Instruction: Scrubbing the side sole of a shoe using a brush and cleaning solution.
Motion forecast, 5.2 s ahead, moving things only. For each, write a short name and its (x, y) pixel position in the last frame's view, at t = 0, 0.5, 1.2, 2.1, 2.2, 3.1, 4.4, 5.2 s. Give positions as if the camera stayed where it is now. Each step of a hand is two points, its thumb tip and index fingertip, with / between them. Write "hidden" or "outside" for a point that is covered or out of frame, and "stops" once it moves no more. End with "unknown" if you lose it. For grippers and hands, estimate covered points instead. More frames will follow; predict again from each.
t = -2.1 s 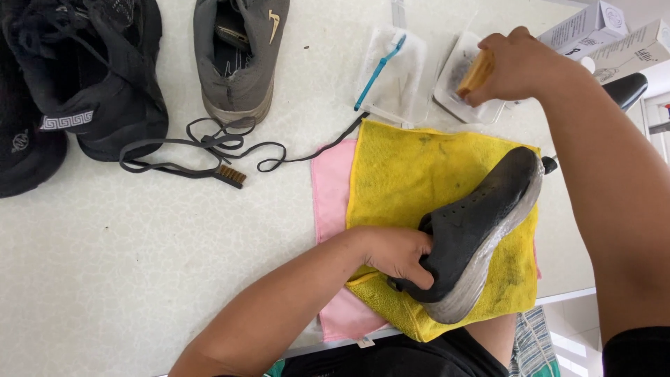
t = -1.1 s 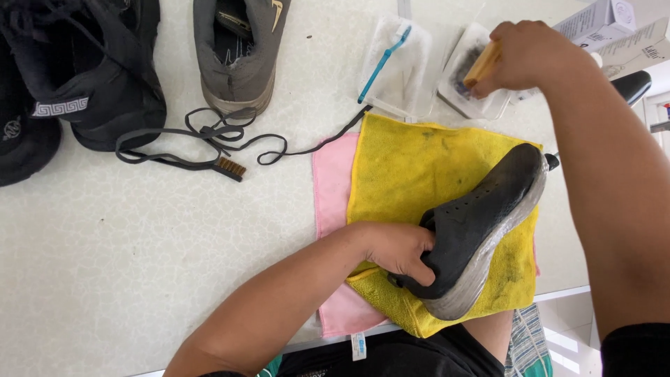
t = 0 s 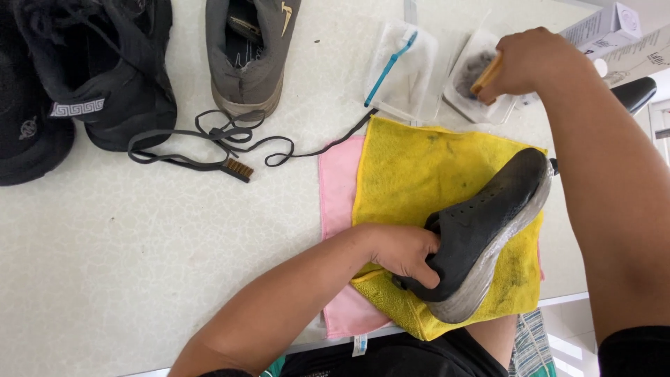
wooden brush with blue bristles: (486, 74) (479, 72) (483, 78) (478, 65) (478, 70) (508, 51) (413, 70) (481, 94)
left hand: (436, 286)/(434, 282) (435, 285)/(433, 282) (436, 286)/(424, 284) (437, 284)/(441, 279) (437, 286)/(437, 283) (437, 285)/(433, 280) (440, 285)/(448, 274) (461, 260)/(470, 238)
right hand: (481, 103)/(504, 60) (465, 100)/(490, 55) (475, 103)/(506, 71) (460, 86)/(494, 48) (464, 95)/(494, 60) (485, 75)/(524, 23) (405, 100)/(436, 48) (470, 119)/(511, 67)

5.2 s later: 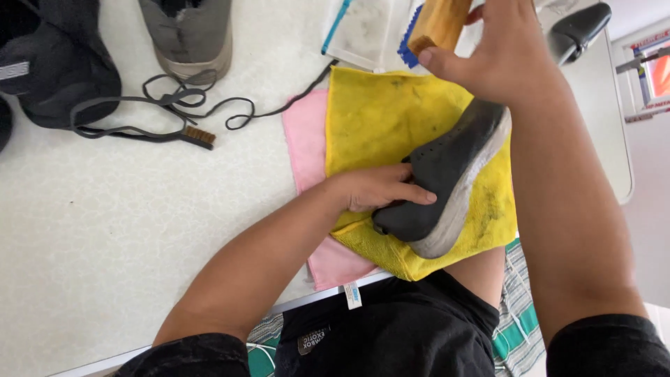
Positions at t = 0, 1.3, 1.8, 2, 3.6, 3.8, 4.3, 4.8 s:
black shoe with pale sole: (452, 176) (456, 168) (460, 162) (454, 164) (451, 165) (479, 147) (501, 148) (486, 138)
wooden brush with blue bristles: (435, 25) (492, 193) (484, 184) (501, 153) (617, 278) (575, 295) (566, 240) (544, 228)
left hand: (434, 197)/(444, 180) (436, 188)/(432, 208) (432, 194)/(421, 210) (432, 192)/(421, 208) (428, 189)/(424, 188) (455, 184)/(449, 188) (488, 180)/(461, 186) (464, 204)/(444, 184)
right hand: (427, 54)/outside (467, 217)/(506, 165) (461, 203)/(500, 148) (464, 188)/(507, 126) (564, 301)/(558, 219) (546, 304)/(588, 227) (538, 270)/(602, 227) (516, 266)/(591, 200)

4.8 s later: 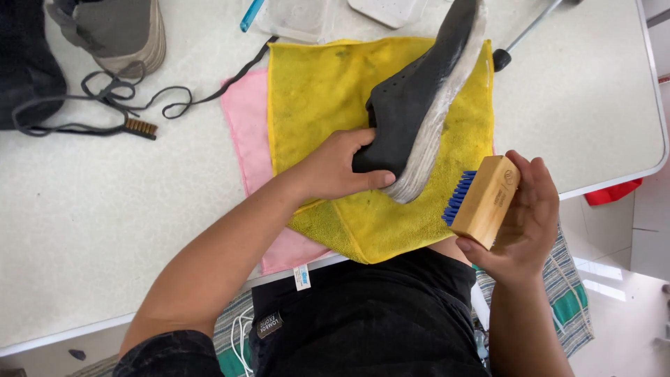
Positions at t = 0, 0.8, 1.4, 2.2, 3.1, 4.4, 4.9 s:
black shoe with pale sole: (424, 103) (423, 105) (419, 108) (423, 109) (422, 108) (422, 118) (420, 118)
wooden brush with blue bristles: (484, 200) (433, 198) (415, 200) (407, 210) (417, 186) (434, 209) (428, 214)
left hand: (398, 177)/(390, 158) (403, 166)/(384, 168) stops
right hand: (456, 243)/(533, 166) (387, 213)/(449, 190) (394, 212)/(417, 199) (388, 213)/(420, 193) (372, 204)/(422, 176) (407, 230)/(437, 214) (406, 236)/(440, 217)

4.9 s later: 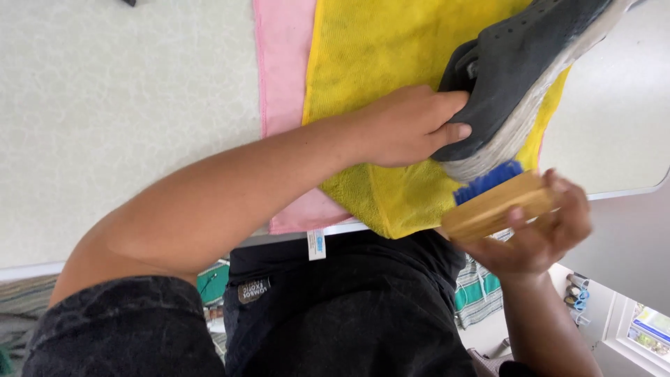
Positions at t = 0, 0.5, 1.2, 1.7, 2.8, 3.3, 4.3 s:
black shoe with pale sole: (521, 82) (519, 77) (524, 71) (525, 66) (519, 74) (501, 71) (496, 86)
wooden brush with blue bristles: (495, 202) (517, 189) (569, 122) (561, 142) (629, 54) (627, 122) (632, 51)
left hand: (467, 137)/(441, 136) (467, 135)/(443, 135) (464, 135)/(438, 136) (466, 136)/(441, 136) (459, 119)/(435, 123) (443, 108)/(426, 120) (465, 103)/(431, 131)
right hand: (451, 219)/(523, 211) (476, 216)/(545, 177) (505, 177)/(578, 119) (504, 182)/(578, 134) (551, 116)/(653, 51) (653, 161)/(659, 102) (530, 115)/(637, 53)

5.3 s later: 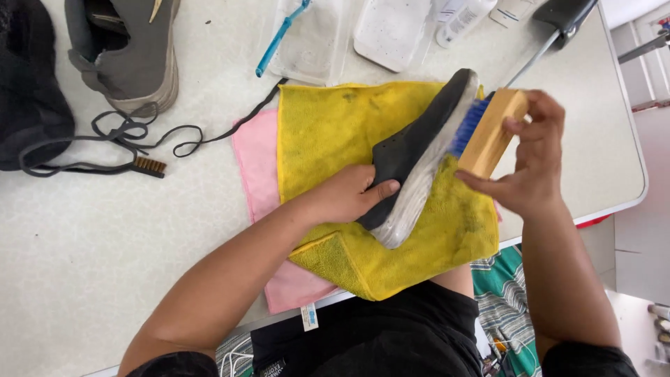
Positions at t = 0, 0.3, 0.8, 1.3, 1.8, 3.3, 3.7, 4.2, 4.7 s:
wooden brush with blue bristles: (489, 133) (470, 160) (484, 155) (467, 176) (461, 184) (477, 142) (461, 161) (451, 155) (442, 154)
left hand: (401, 183)/(373, 197) (402, 185)/(373, 199) (402, 184)/(382, 197) (401, 183)/(380, 201) (401, 187)/(374, 201) (402, 185)/(388, 197) (403, 187)/(381, 201) stops
right hand: (454, 181)/(498, 133) (446, 198)/(480, 162) (456, 197)/(525, 120) (455, 193)/(503, 131) (456, 208)/(488, 140) (444, 185)/(504, 111) (440, 186)/(498, 107) (435, 179)/(490, 93) (428, 175)/(480, 83)

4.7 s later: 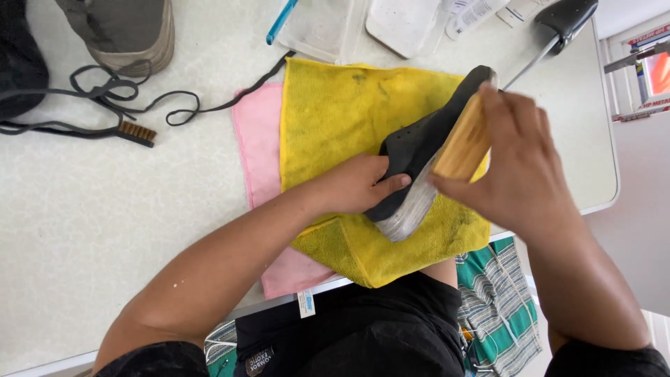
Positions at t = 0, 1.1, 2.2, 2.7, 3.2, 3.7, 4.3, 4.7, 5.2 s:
wooden brush with blue bristles: (464, 141) (470, 125) (492, 157) outside outside stops
turquoise toothbrush: (282, 19) (282, 19) (282, 19) (282, 19) (282, 19) outside (344, 4) (374, 16) (433, 29)
left hand: (410, 178)/(385, 190) (409, 177)/(377, 190) (415, 177)/(393, 189) (413, 178)/(392, 190) (414, 178)/(382, 193) (416, 177)/(385, 193) (414, 176)/(395, 189) (411, 175)/(401, 183) (395, 183)/(406, 172)
right hand: (441, 164)/(501, 74) (443, 151)/(501, 61) (456, 190)/(526, 95) (387, 15)/outside (322, 26)/outside outside (388, 12)/(377, 10) (423, 14)/(403, 12) (488, 31)/(472, 22)

